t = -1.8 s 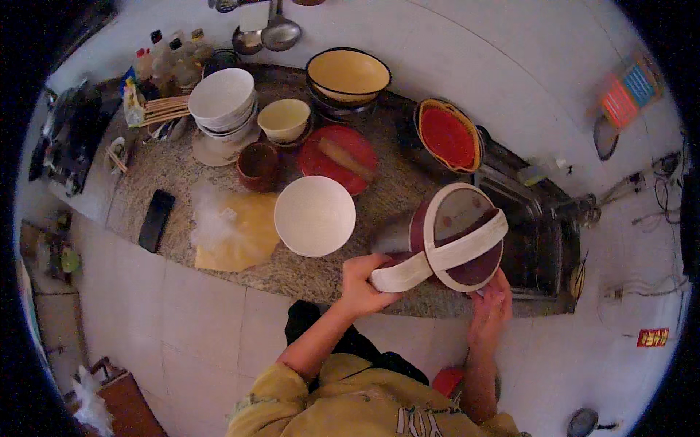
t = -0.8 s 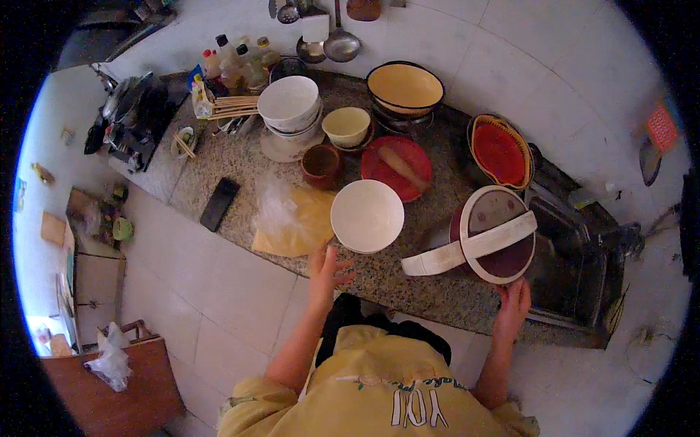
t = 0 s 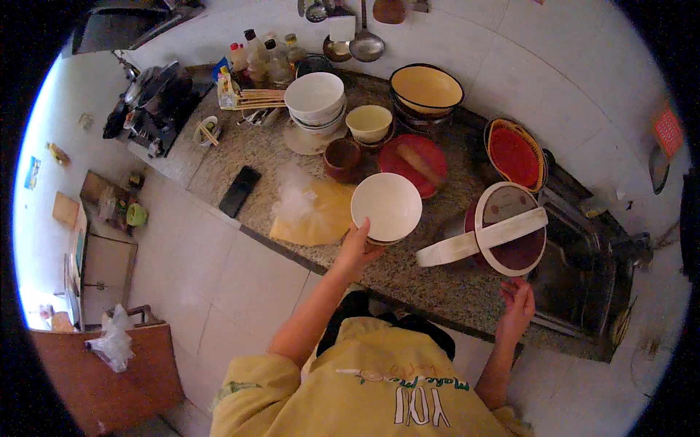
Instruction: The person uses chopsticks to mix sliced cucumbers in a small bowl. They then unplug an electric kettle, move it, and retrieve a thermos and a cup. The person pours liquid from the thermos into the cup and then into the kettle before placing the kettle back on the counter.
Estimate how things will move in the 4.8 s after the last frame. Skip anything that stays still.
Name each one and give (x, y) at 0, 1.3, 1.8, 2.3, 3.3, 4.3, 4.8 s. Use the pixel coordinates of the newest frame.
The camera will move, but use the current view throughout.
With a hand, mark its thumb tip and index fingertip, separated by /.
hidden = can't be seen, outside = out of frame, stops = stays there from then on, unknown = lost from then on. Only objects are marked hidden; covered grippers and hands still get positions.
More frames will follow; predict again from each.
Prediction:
plastic bag of yellow grain: (312, 211) (251, 282) (205, 409) outside outside (115, 433) (109, 418)
left hand: (365, 220)/(368, 221) (220, 277)/(215, 269) (198, 425)/(194, 423) outside outside (117, 436)/(110, 434) (113, 423)/(111, 423)
right hand: (526, 286)/(516, 280) (344, 296)/(330, 297) (188, 369)/(195, 386) (138, 381)/(141, 392) outside (120, 433)/(120, 432) (91, 407)/(92, 407)

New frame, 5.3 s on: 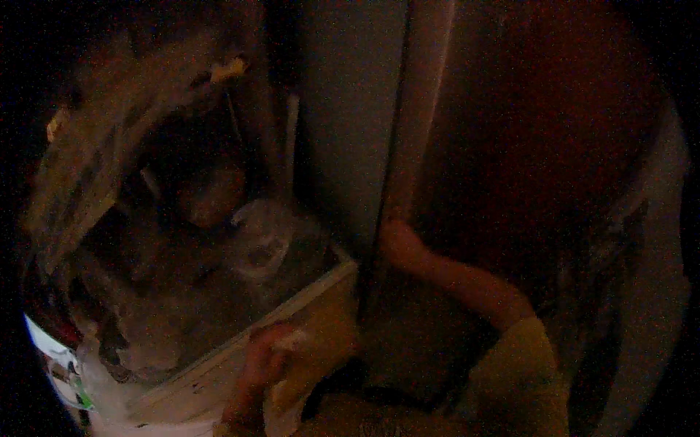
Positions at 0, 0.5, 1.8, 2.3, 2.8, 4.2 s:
plastic bag of yellow grain: (317, 347) (405, 186) (327, 26) (382, 27) hidden hidden
dark red refrigerator door: (525, 153) (550, 130) (551, 117) (521, 129) (458, 130) hidden
left hand: (292, 346)/(296, 329) (359, 144)/(360, 136) (310, 2)/(299, 2) (408, 86)/(408, 72) (430, 277)/(418, 257) outside
right hand: (395, 244)/(396, 239) (464, 248)/(459, 239) (502, 198)/(503, 187) (513, 212)/(516, 198) (443, 214)/(446, 186) unknown

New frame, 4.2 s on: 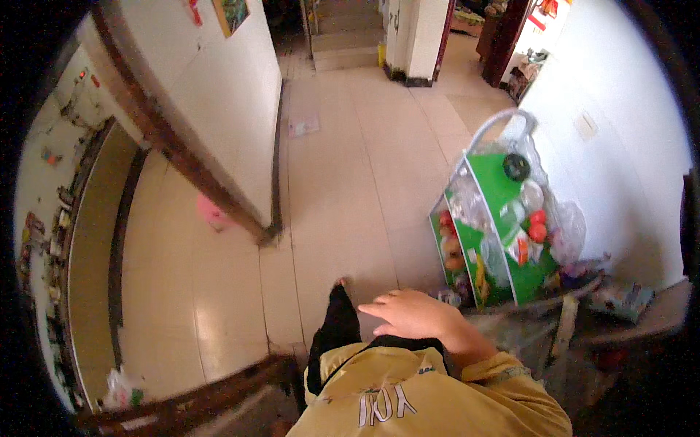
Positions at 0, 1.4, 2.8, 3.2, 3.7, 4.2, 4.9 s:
white thermos flask: hidden hidden (626, 170) (615, 186) (605, 125) (561, 74) (495, 28)
beige thermos cap cup: hidden hidden (642, 176) (634, 180) (640, 116) (595, 67) (538, 71)
white thermos stopper: hidden hidden hidden hidden hidden (555, 56) (487, 1)
left hand: (284, 392)/(291, 395) (425, 61)/(425, 69) (600, 159)/(595, 162) (604, 168)/(599, 169) (629, 117)/(640, 120) (605, 75)/(601, 71) (538, 93)/(527, 87)
right hand: (378, 332)/(366, 307) (492, 61)/(496, 65) (620, 162)/(617, 167) (615, 177)/(608, 181) (603, 110)/(600, 112) (564, 65)/(559, 64) (502, 18)/(499, 19)

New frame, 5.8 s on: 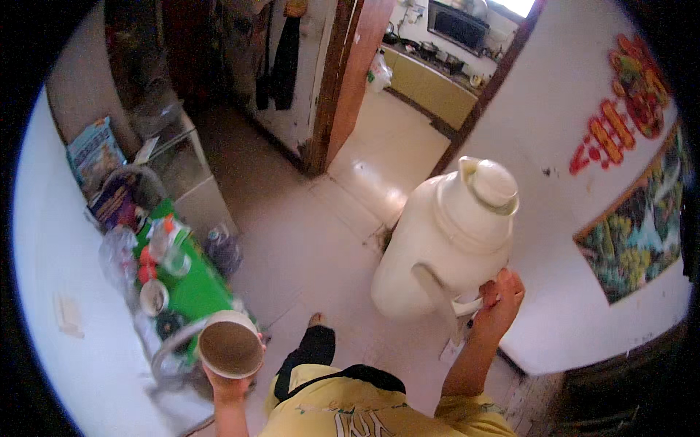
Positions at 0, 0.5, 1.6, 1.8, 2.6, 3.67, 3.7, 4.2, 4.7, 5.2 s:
white thermos flask: (443, 246) (415, 95) (443, 73) (453, 75) (506, 103) (545, 124) (545, 124) (546, 127) (541, 124) (540, 129)
beige thermos cap cup: (231, 345) (300, 120) (390, 60) (391, 63) (479, 83) (499, 104) (498, 104) (510, 102) stops
white thermos stopper: (493, 184) (422, 67) (453, 64) (463, 69) (520, 100) (554, 121) (554, 121) (550, 123) (545, 121) (544, 129)
left hand: (200, 343)/(229, 323) (274, 129)/(289, 125) (377, 59)/(383, 64) (380, 62)/(385, 67) (473, 82)/(477, 87) (493, 100)/(493, 105) (493, 100)/(492, 105) (506, 100)/(505, 100) (530, 112)/(530, 109) (532, 113)/(531, 110)
right hand: (504, 266)/(500, 287) (443, 99)/(443, 107) (454, 74)/(453, 77) (464, 75)/(462, 78) (513, 100)/(513, 102) (553, 125)/(551, 125) (554, 125)/(552, 126) (555, 128)/(554, 130) (551, 128)/(548, 128) (547, 134)/(546, 135)

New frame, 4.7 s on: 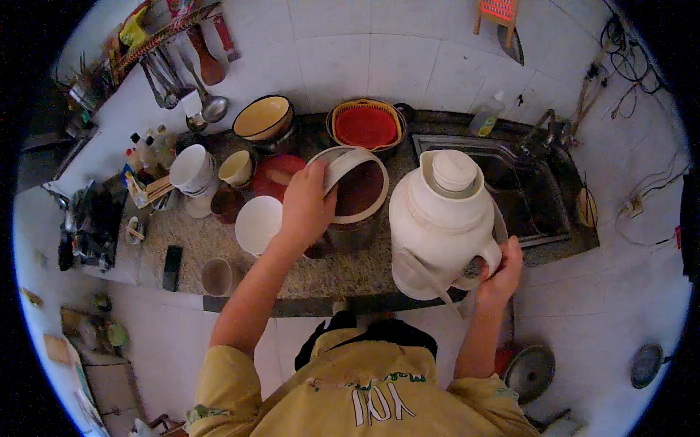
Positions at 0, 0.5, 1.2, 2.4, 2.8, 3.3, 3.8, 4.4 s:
maroon and white kettle lid with motor head: (349, 184) (352, 187) (349, 186) (284, 139) (313, 142) (355, 177) (349, 183) (339, 172)
white thermos flask: (441, 227) (442, 228) (434, 232) (447, 223) (486, 233) (473, 228) (450, 224) (438, 235)
white thermos stopper: (454, 170) (463, 196) (451, 206) (429, 176) (487, 187) (494, 175) (458, 180) (453, 174)
left hand: (337, 190)/(324, 166) (349, 177)/(331, 163) (341, 171)/(332, 156) (267, 114)/(262, 106) (308, 123)/(299, 108) (350, 168)/(359, 145) (341, 176)/(353, 155) (467, 200)/(455, 164)
right hand: (515, 239)/(500, 252) (496, 259)/(488, 264) (473, 264)/(475, 266) (487, 244)/(503, 236) (526, 258)/(538, 246) (518, 258)/(523, 252) (486, 259)/(496, 253) (470, 258)/(480, 257)

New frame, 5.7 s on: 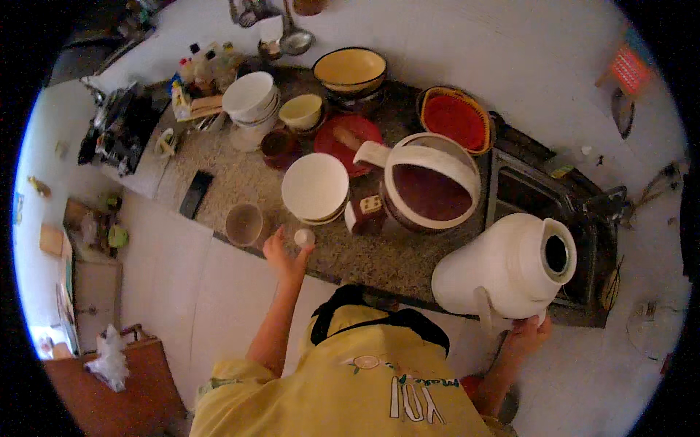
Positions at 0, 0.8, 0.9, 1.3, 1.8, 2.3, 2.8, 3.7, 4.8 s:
maroon and white kettle lid with motor head: (430, 181) (437, 133) (439, 117) (445, 115) (457, 123) (458, 125) (460, 131) (396, 79) (414, 108)
white thermos flask: (503, 271) (513, 286) (519, 285) (507, 285) (503, 285) (506, 277) (503, 277) (511, 273) (501, 272)
left hand: (306, 241)/(290, 231) (463, 116)/(466, 89) (462, 95)/(462, 71) (468, 88)/(464, 70) (479, 98)/(473, 77) (480, 99)/(471, 73) (482, 105)/(470, 78) (399, 38)/(389, 34) (410, 61)/(397, 15)
right hand: (534, 316)/(535, 306) (544, 332)/(547, 333) (547, 333)/(551, 338) (536, 307)/(550, 308) (528, 286)/(551, 287) (531, 277)/(556, 277) (526, 272)/(550, 274) (547, 299)/(560, 301) (547, 306)/(547, 304)

